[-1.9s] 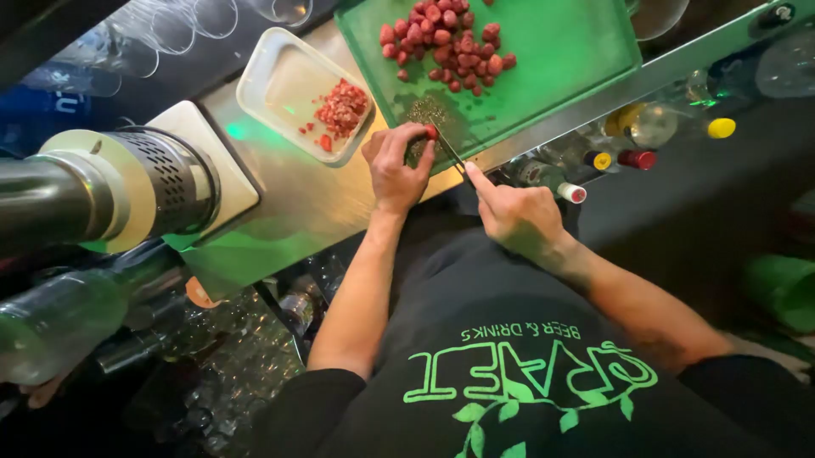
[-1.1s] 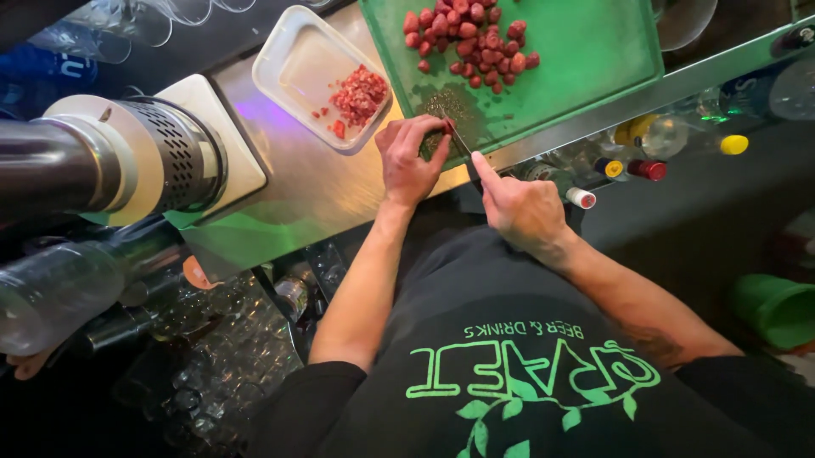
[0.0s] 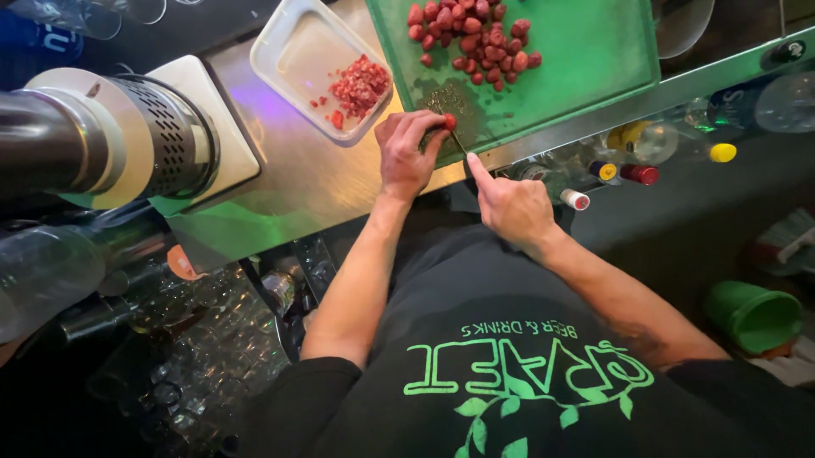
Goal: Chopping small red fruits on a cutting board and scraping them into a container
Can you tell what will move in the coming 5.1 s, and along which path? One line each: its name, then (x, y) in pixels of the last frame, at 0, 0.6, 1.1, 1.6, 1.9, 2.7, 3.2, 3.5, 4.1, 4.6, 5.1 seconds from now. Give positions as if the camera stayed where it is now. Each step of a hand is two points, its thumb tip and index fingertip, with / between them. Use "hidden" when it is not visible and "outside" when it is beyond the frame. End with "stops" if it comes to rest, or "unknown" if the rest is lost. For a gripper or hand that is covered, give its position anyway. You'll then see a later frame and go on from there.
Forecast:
small paring knife: (462, 149) (460, 171) (490, 166) (497, 155) (512, 144) (502, 119) (475, 110) (472, 107) (478, 106) (477, 104) (472, 108)
red strawberry: (448, 121) (442, 108) (443, 108) (444, 108) (444, 108) (446, 109) (445, 108) (445, 107) (446, 99) stops
strawberry piece with bright cut face: hidden (457, 124) (450, 132) (463, 118) (470, 109) (485, 91) stops
left hand: (450, 130)/(444, 119) (441, 115)/(435, 101) (451, 145)/(444, 123) (448, 129)/(446, 118) (466, 100)/(466, 84) (442, 120)/(439, 92) (443, 118)/(442, 102) (440, 114)/(441, 104) (440, 109)/(442, 100) (440, 110)/(442, 101) (437, 114)/(437, 106)
right hand: (482, 188)/(467, 157) (489, 206)/(473, 180) (524, 206)/(510, 179) (528, 192)/(517, 164) (544, 185)/(533, 156) (531, 150)/(516, 127) (511, 143)/(487, 115) (508, 139)/(483, 114) (516, 140)/(491, 116) (518, 136)/(494, 118) (511, 140)/(485, 115)

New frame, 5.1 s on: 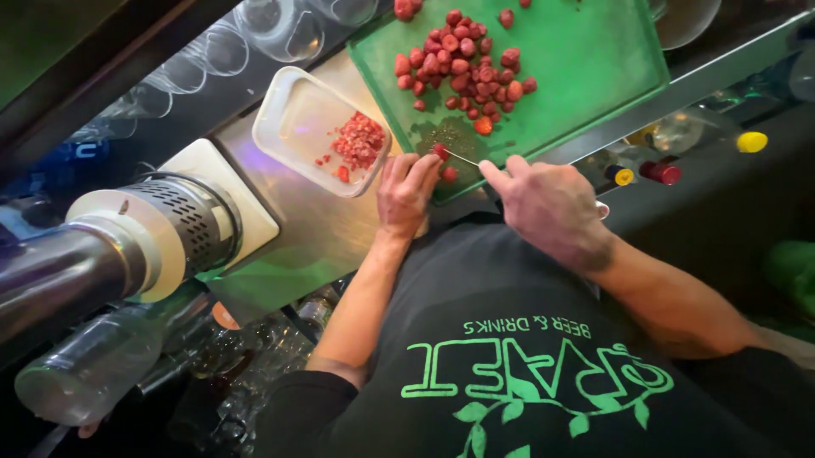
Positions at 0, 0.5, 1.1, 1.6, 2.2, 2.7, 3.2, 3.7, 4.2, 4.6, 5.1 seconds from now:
small paring knife: (469, 162) (463, 163) (488, 161) (477, 162) (464, 153) (485, 153) (482, 156) (473, 155) (509, 143) (483, 160) (465, 156)
left hand: (436, 164)/(435, 158) (437, 163)/(434, 160) (442, 155)/(436, 143) (442, 155)/(434, 139) (440, 156)/(428, 134) (442, 157)/(429, 131) (445, 161)/(435, 122) (443, 158)/(441, 155) (442, 155)/(444, 122) (450, 160)/(446, 129) (445, 151)/(440, 141)
right hand: (512, 188)/(483, 166) (507, 189)/(479, 169) (536, 190)/(505, 168) (523, 179)/(496, 169) (509, 151)/(485, 153) (537, 153)/(509, 153) (531, 162)/(507, 158) (515, 157)/(494, 156) (547, 162)/(526, 150) (508, 195)/(493, 169) (490, 189)/(474, 164)

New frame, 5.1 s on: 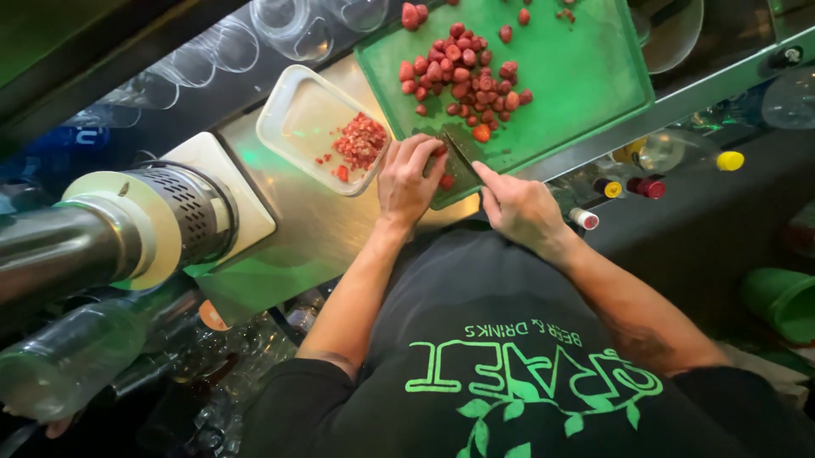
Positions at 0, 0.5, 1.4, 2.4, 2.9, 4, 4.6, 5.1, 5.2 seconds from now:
small paring knife: (463, 158) (458, 161) (450, 150) (447, 155) (454, 165) (448, 164) (454, 170) (471, 174) (468, 170)
left hand: (445, 153)/(440, 142) (442, 151)/(439, 146) (438, 149)/(437, 147) (437, 150)/(435, 147) (438, 150)/(434, 147) (432, 151)/(431, 152) (432, 149)/(431, 150) (411, 157)/(419, 144) (409, 159)/(419, 145)
right hand: (486, 190)/(472, 166) (484, 195)/(467, 174) (474, 181)/(451, 153) (477, 190)/(454, 165) (480, 200)/(462, 177) (476, 193)/(456, 174) (488, 199)/(465, 179) (510, 184)/(495, 176) (508, 180)/(491, 173)

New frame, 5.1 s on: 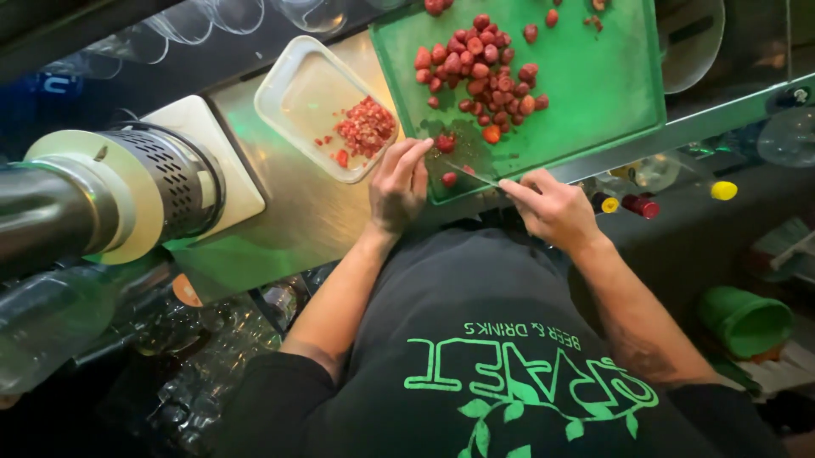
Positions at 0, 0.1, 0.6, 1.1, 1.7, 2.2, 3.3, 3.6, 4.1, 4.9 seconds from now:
small paring knife: (478, 177) (475, 172) (468, 146) (394, 132) (519, 173) (500, 169) (491, 164) (482, 165) (487, 173) (474, 173)
red strawberry: (444, 142) (444, 142) (439, 135) (362, 111) hidden hidden hidden hidden hidden hidden
red strawberry slice: (448, 178) (448, 178) (448, 178) (448, 178) (453, 179) (449, 157) stops
left hand: (420, 154)/(431, 141) (418, 155)/(430, 142) (417, 165)/(427, 154) (429, 186)/(425, 187) (457, 186)/(442, 171) (453, 165)/(446, 149) (449, 159)/(451, 159) (449, 159)/(450, 157) (446, 162)/(448, 161) (443, 165)/(443, 165)
right hand: (515, 192)/(502, 182) (514, 188)/(498, 178) (499, 165)/(488, 151) (429, 147)/(419, 143) (552, 192)/(546, 181) (535, 188)/(525, 179) (545, 197)/(513, 174) (530, 193)/(500, 174) (535, 201)/(508, 181) (518, 190)/(490, 179)

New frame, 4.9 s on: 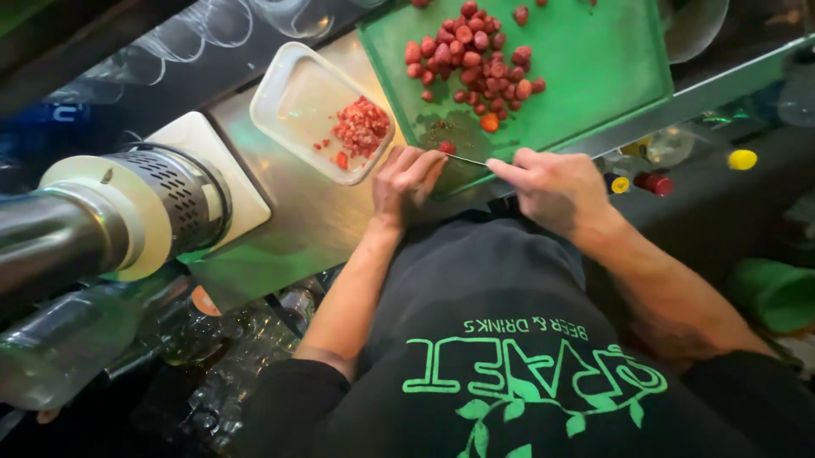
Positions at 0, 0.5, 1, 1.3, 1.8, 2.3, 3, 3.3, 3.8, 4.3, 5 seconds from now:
small paring knife: (474, 162) (505, 149) (481, 152) (478, 152) (473, 151) (468, 150) (463, 148) (464, 146) (460, 141) (459, 147) (479, 168)
left hand: (442, 157)/(442, 157) (452, 148)/(445, 134) (462, 144)/(452, 132) (460, 141)/(452, 133) (457, 144)/(451, 135) (455, 144)/(447, 137) (455, 144)/(448, 138) (453, 146)/(444, 139) (453, 145)/(445, 138) (450, 145)/(445, 141) (432, 150)/(429, 138)
right hand: (520, 176)/(490, 167) (541, 187)/(521, 163) (512, 190)/(494, 169) (511, 190)/(489, 165) (503, 189)/(483, 164) (501, 191)/(479, 165) (494, 186)/(474, 162) (493, 185)/(473, 159) (489, 180)/(470, 155) (490, 184)/(468, 158) (522, 194)/(504, 178)

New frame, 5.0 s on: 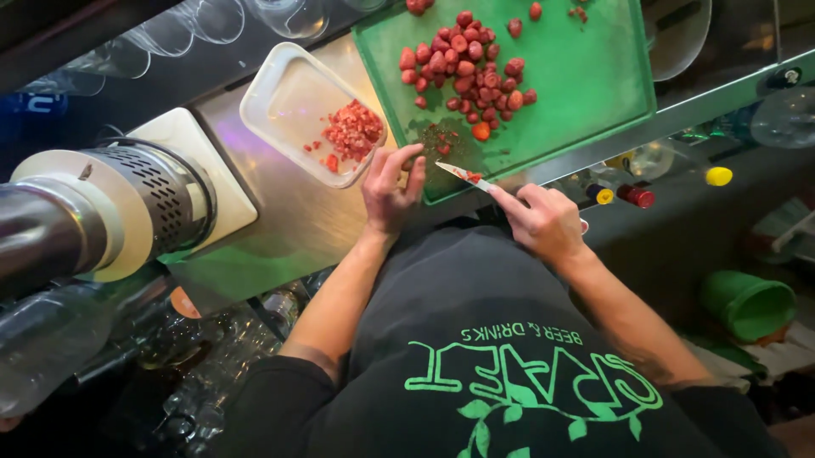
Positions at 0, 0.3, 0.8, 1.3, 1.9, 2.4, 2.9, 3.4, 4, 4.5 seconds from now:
small paring knife: (469, 177) (462, 146) (411, 144) (397, 147) (489, 159) (463, 172) (463, 141) (518, 173) (471, 171) (447, 175)
red strawberry slice: (443, 149) (445, 134) (377, 134) hidden hidden hidden hidden hidden hidden hidden
left hand: (424, 157)/(421, 145) (425, 157)/(424, 148) (428, 184)/(426, 180) (427, 190)/(417, 201) (426, 163)/(422, 140) (417, 161)/(416, 144) (413, 162)/(415, 147) (413, 161)/(417, 146) (412, 164)/(413, 147) (419, 167)/(419, 164)
right hand: (511, 203)/(494, 187) (499, 174)/(480, 156) (439, 168)/(437, 145) (434, 160)/(433, 161) (511, 189)/(507, 169) (495, 194)/(483, 178) (508, 151)/(489, 140) (545, 202)/(537, 187) (492, 202)/(482, 178) (475, 205)/(461, 183)

